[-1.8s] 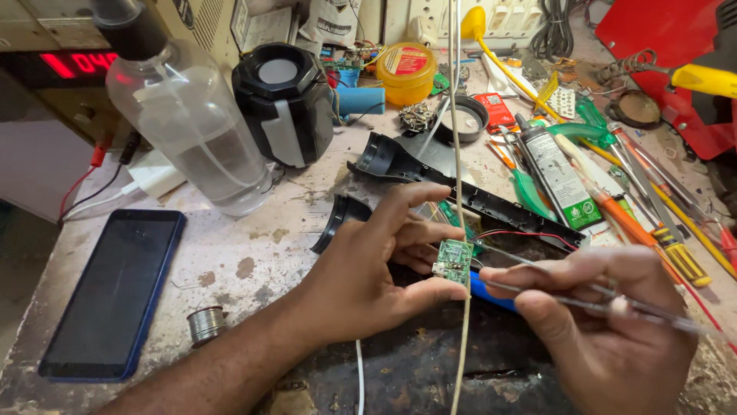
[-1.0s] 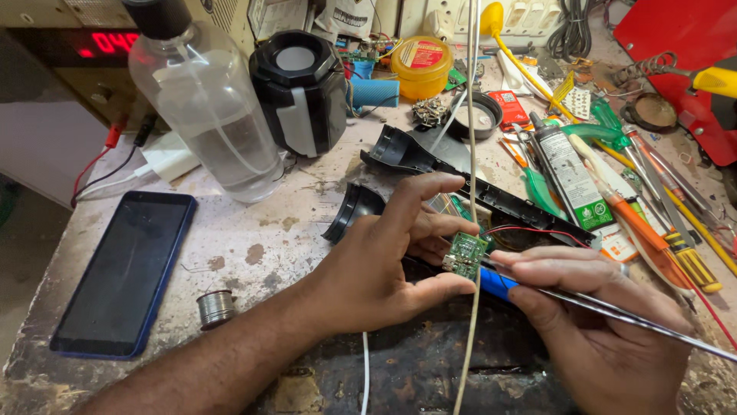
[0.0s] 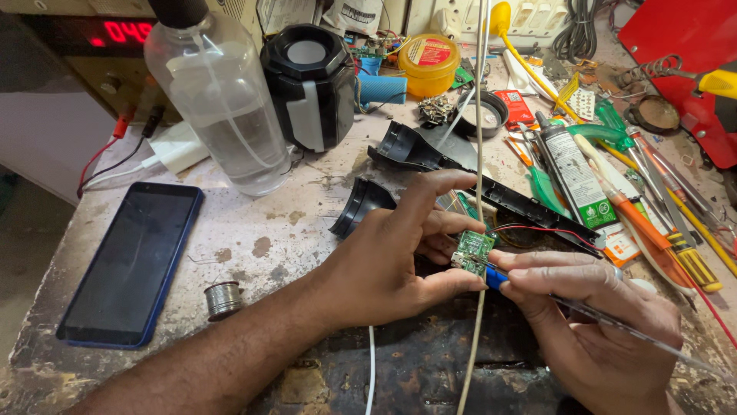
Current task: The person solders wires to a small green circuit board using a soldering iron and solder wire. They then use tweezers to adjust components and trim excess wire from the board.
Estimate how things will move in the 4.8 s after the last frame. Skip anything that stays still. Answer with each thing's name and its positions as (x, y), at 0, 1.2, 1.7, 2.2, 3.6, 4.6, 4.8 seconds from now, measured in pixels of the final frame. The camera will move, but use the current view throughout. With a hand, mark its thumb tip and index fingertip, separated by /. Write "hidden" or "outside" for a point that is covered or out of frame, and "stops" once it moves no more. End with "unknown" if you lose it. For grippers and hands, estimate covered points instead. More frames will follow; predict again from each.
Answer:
long dark metal tweezers: (610, 322) (627, 246) (640, 269) (637, 162) (557, 173) stops
left hand: (478, 290)/(467, 179) (487, 266)/(489, 245) (482, 252)/(475, 255) (447, 214)/(443, 233) (469, 220)/(473, 256) (403, 141)/(401, 149) (443, 253)/(473, 178)
right hand: (509, 282)/(520, 272) (565, 258)/(559, 243) (577, 270)/(589, 250) (613, 192)/(623, 149) (502, 247)/(489, 229) (596, 140)/(590, 147) (538, 211)/(555, 175)

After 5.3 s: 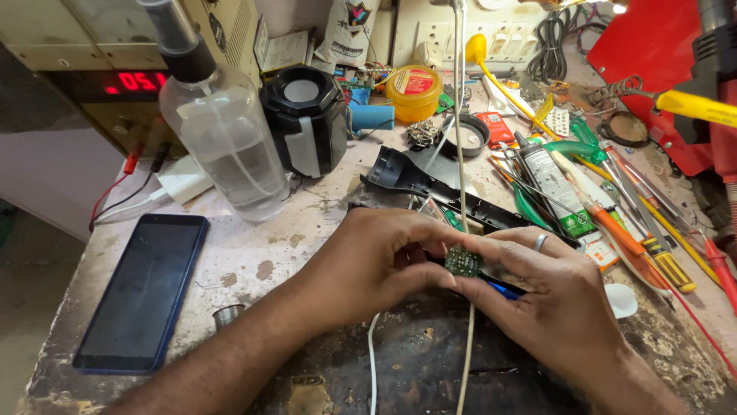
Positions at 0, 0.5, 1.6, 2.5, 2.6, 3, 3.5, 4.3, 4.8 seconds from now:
small green circuit board: (463, 262) (471, 258) (479, 261) stops
left hand: (448, 289)/(458, 241) (456, 277)/(447, 248) (455, 260)/(467, 247) (458, 262)/(462, 238) (460, 262)/(463, 240) (460, 265)/(460, 234) (462, 271)/(459, 237) stops
right hand: (464, 286)/(467, 236) (483, 276)/(498, 217) (487, 287)/(528, 195) (493, 286)/(535, 183) (493, 286)/(534, 182) (493, 288)/(526, 182) (493, 292)/(522, 185) stops

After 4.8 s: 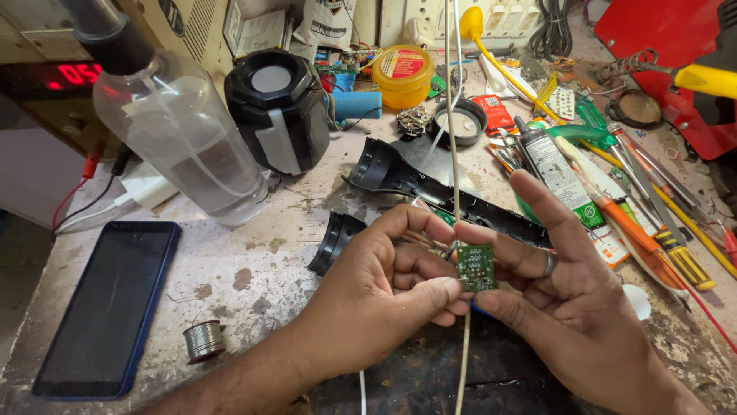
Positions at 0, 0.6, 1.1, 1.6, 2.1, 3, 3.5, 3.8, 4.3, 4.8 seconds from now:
small green circuit board: (476, 267) (488, 291) (448, 315) (448, 315) (448, 315) (448, 315) (462, 303) (452, 289) stops
small spool of solder wire: (205, 340) (205, 340) (205, 340) (206, 307) hidden hidden hidden (244, 311) stops
left hand: (451, 285)/(448, 238) (459, 283)/(450, 259) (24, 244)/(49, 234) (219, 340)/(194, 318) (284, 279)/(298, 278) (417, 307)/(420, 296) (454, 303)/(458, 302) (446, 276)/(455, 263) (441, 268)/(450, 272) (449, 280)/(442, 287)
right hand: (492, 301)/(523, 181) (492, 316)/(523, 215) (570, 254)/(551, 251) (513, 247)/(513, 241) (493, 270)/(496, 246) (526, 280)/(528, 244) (485, 297)/(495, 234) (475, 275)/(503, 231) (479, 280)/(526, 213) (477, 285)/(528, 224)

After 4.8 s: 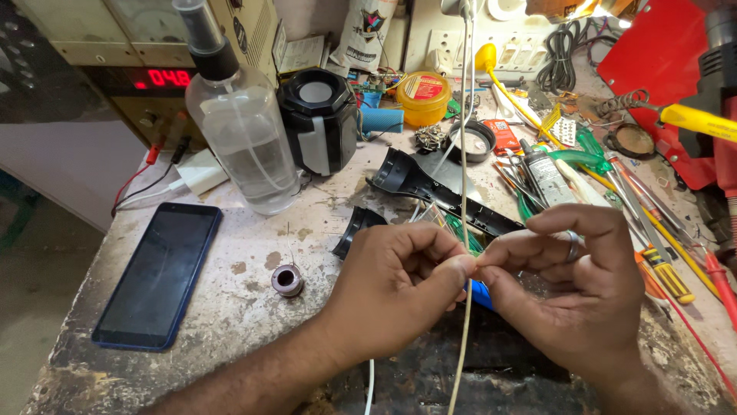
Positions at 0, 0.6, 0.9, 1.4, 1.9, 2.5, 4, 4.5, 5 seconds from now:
left hand: (470, 264)/(462, 272) (464, 254)/(461, 261) (435, 237)/(424, 203) (472, 272)/(466, 256) (460, 257)/(455, 249) (457, 259)/(460, 245) (479, 274)/(484, 262) (467, 265)/(465, 265) (475, 276)/(469, 279)
right hand: (493, 275)/(541, 221) (508, 264)/(564, 223) (522, 250)/(579, 210) (496, 264)/(552, 216) (486, 274)/(520, 234) (489, 278)/(489, 260) (500, 268)/(504, 256) (497, 274)/(504, 247) (502, 278)/(542, 260)

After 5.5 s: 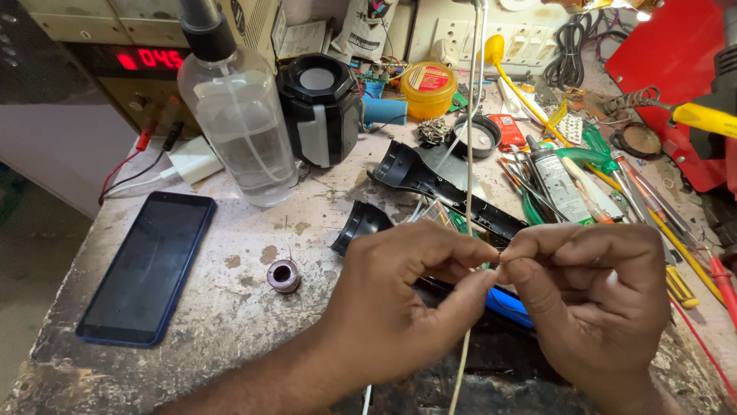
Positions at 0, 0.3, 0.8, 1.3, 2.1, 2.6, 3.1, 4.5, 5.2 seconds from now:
left hand: (485, 277)/(484, 256) (487, 278)/(481, 267) (480, 282)/(471, 272) (478, 276)/(470, 274) (483, 280)/(478, 270) (484, 282)/(485, 277) (492, 292)/(491, 278) (486, 275)/(497, 269) (477, 266)/(487, 256)
right hand: (521, 268)/(579, 248) (513, 280)/(575, 263) (502, 283)/(559, 262) (503, 281)/(576, 248) (497, 277)/(586, 251) (525, 272)/(560, 221) (526, 284)/(566, 231) (548, 274)/(625, 251) (565, 243)/(585, 234)

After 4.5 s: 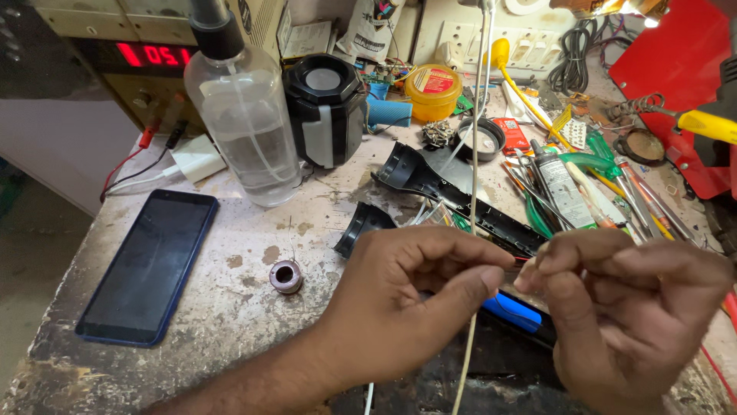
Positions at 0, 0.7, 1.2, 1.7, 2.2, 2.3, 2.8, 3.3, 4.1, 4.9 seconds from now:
small green circuit board: hidden hidden (477, 267) (477, 267) hidden hidden hidden (489, 274) (491, 275) (491, 267)
left hand: (492, 278)/(502, 273) (483, 269)/(493, 259) (459, 229)/(469, 216) (465, 239)/(470, 224) (490, 278)/(494, 277) (490, 276)/(492, 281) (482, 279)/(475, 281) (482, 268)/(480, 277) (487, 274)/(483, 281) (477, 253)/(474, 262)
right hand: (553, 278)/(631, 257) (569, 247)/(589, 239) (549, 249)/(594, 204) (538, 253)/(580, 211) (529, 278)/(625, 234) (523, 274)/(626, 237) (503, 286)/(566, 265) (518, 279)/(588, 239) (510, 286)/(593, 254) (640, 217)/(641, 207)

